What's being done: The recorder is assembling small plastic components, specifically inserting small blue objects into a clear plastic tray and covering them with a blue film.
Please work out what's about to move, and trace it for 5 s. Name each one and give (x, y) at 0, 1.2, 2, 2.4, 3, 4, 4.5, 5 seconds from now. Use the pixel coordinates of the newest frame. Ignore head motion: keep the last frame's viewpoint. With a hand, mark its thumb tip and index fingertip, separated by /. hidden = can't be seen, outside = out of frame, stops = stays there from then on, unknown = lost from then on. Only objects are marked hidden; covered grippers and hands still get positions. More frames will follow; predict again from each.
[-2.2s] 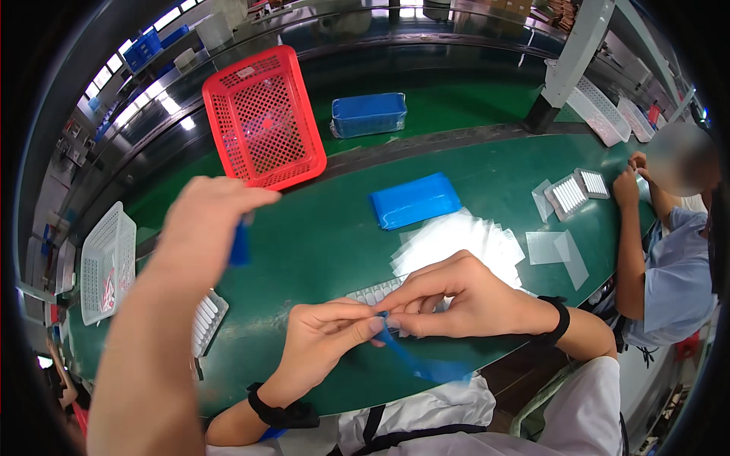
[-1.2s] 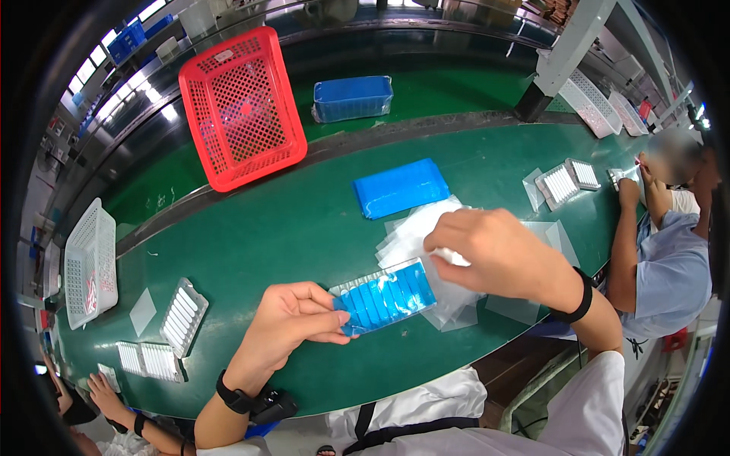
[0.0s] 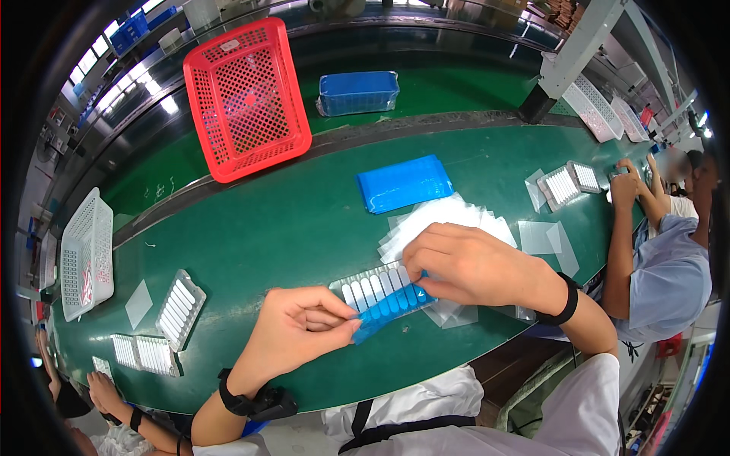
blue adhesive film: (392, 308) (402, 350) (401, 341) (390, 299) (400, 327) (387, 295) stops
small white strip: hidden (425, 296) (412, 285) (412, 284) (412, 283) hidden hidden hidden
left hand: (354, 325)/(350, 317) (334, 348)/(333, 333) (346, 347)/(346, 337) (345, 312)/(343, 302) (351, 334)/(351, 320) (342, 307)/(341, 299) stops
right hand: (427, 283)/(420, 273) (434, 275)/(421, 275) (413, 282)/(404, 265) (433, 247)/(427, 236) (419, 282)/(406, 263) (434, 273)/(437, 264) (442, 268)/(440, 264) (449, 285)/(446, 276)

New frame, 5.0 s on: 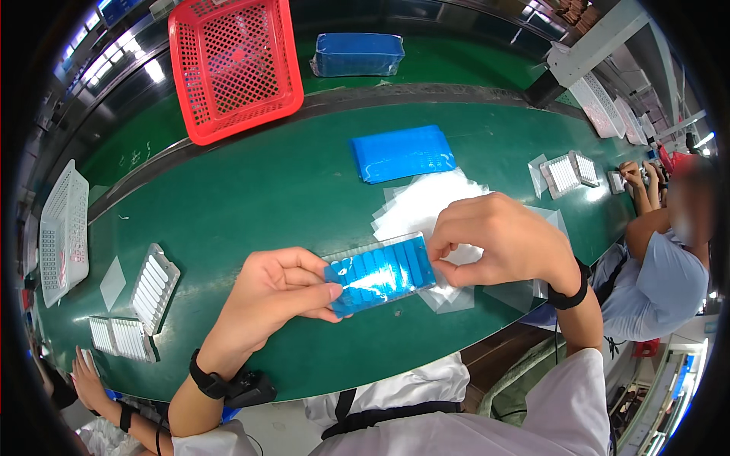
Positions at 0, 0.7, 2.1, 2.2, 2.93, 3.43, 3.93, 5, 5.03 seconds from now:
blue adhesive film: (380, 275) (377, 275) (355, 258) (321, 222) (308, 193) stops
clear slotted plastic tray: (376, 271) (376, 271) (376, 271) (376, 271) (360, 270) (347, 287) (400, 297) hidden hidden
left hand: (333, 289)/(333, 278) (333, 285)/(330, 285) (310, 256)/(309, 262) (275, 226)/(280, 230) (339, 327)/(335, 245) (305, 329)/(314, 261) (360, 348)/(360, 286) (256, 283)/(261, 268) (278, 272)/(286, 257)
right hand: (446, 267)/(444, 257) (445, 275)/(454, 266) (394, 246)/(410, 243) (367, 219)/(387, 217) (389, 217)/(381, 179) (399, 304)/(372, 231) (452, 315)/(426, 266) (341, 424)/(322, 384) (333, 425)/(314, 382)

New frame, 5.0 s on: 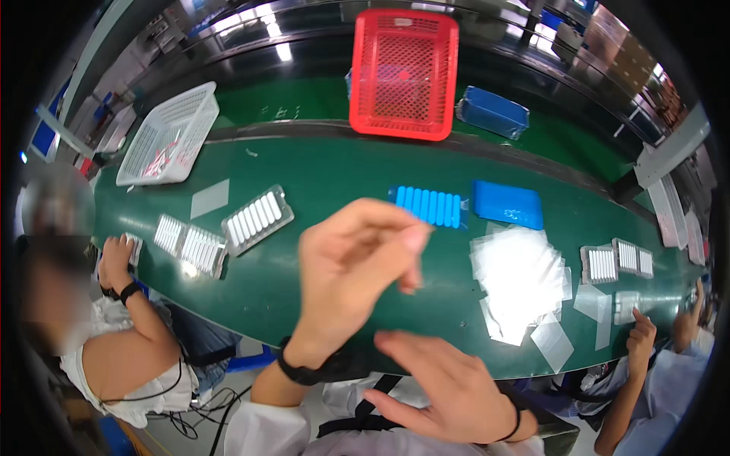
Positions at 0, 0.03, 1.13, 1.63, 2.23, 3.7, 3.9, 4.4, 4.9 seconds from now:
left hand: (390, 237)/(396, 230) (412, 234)/(418, 229) (440, 307)/(436, 300) (428, 315)/(424, 307) (443, 303)/(460, 276) (418, 261)/(429, 249) (430, 254)/(436, 245) (440, 250)/(441, 239) (444, 278)/(450, 253)
right hand: (375, 394)/(382, 348) (367, 393)/(376, 345) (341, 347)/(346, 341) (337, 286)/(354, 307) (328, 302)/(349, 306) (385, 356)/(372, 340) (384, 361)/(375, 345) (367, 347)/(369, 327) (344, 286)/(337, 262)

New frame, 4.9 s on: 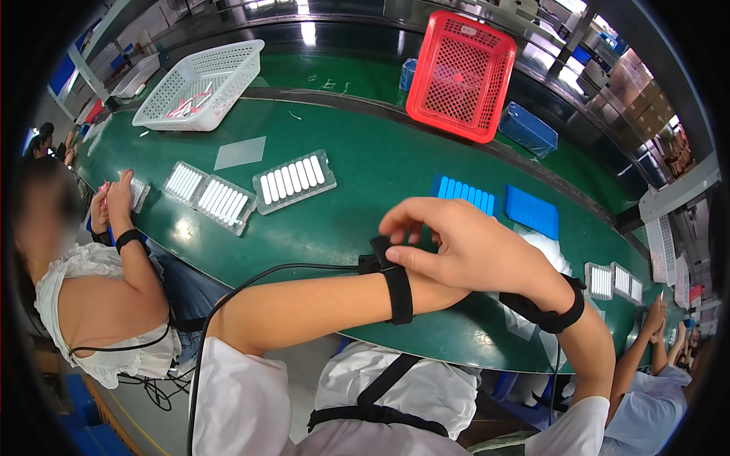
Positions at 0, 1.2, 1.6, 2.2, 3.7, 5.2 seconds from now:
left hand: (469, 272)/(479, 249) (501, 254)/(507, 227) (452, 280)/(468, 249) (537, 369)/(552, 329) (532, 380)/(533, 366) (554, 145)/(549, 169)
right hand: (398, 256)/(390, 233) (424, 294)/(410, 275) (424, 288)/(408, 273) (419, 341)/(444, 346) (425, 362)/(439, 366) (408, 316)/(410, 295)

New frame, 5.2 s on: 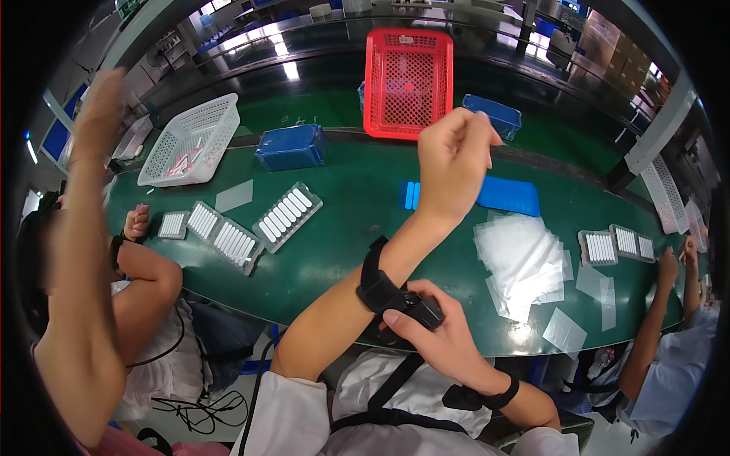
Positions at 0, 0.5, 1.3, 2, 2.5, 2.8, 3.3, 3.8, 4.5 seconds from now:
left hand: (488, 123)/(492, 147) (479, 95)/(479, 121) (496, 122)/(490, 164) (524, 220)/(511, 241) (505, 405)/(512, 350) (494, 403)/(507, 367) (488, 397)/(514, 352) (484, 416)/(491, 391) (475, 405)/(485, 379)
right hand: (387, 313)/(391, 295) (377, 328)/(379, 316) (367, 337)/(370, 300) (388, 370)/(383, 323) (610, 271)/(579, 305) (647, 264)/(625, 307) (642, 249)/(637, 286) (546, 286)/(553, 295) (575, 297)/(582, 318)

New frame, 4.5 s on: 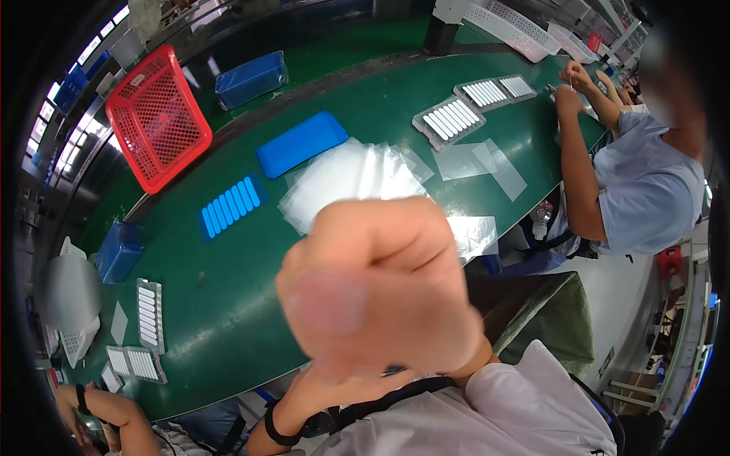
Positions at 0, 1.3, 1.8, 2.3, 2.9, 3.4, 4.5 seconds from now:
clear tray of white strips: (149, 316) (149, 316) (149, 316) (149, 316) (185, 310) (292, 271) (269, 292)
blue adhesive film: hidden hidden hidden hidden hidden (294, 145) (310, 253)
left hand: (406, 372)/(401, 338) (222, 228)/(223, 223) (224, 245)/(227, 236) (170, 331)/(160, 318) (206, 324)/(165, 271) (308, 294)/(293, 231) (252, 265)/(261, 250)
right hand: (299, 322)/(345, 340) (381, 57)/(390, 92) (327, 154)/(356, 161) (492, 133)/(457, 95) (480, 136)/(443, 101) (315, 151)/(296, 126) (281, 240)/(271, 228)

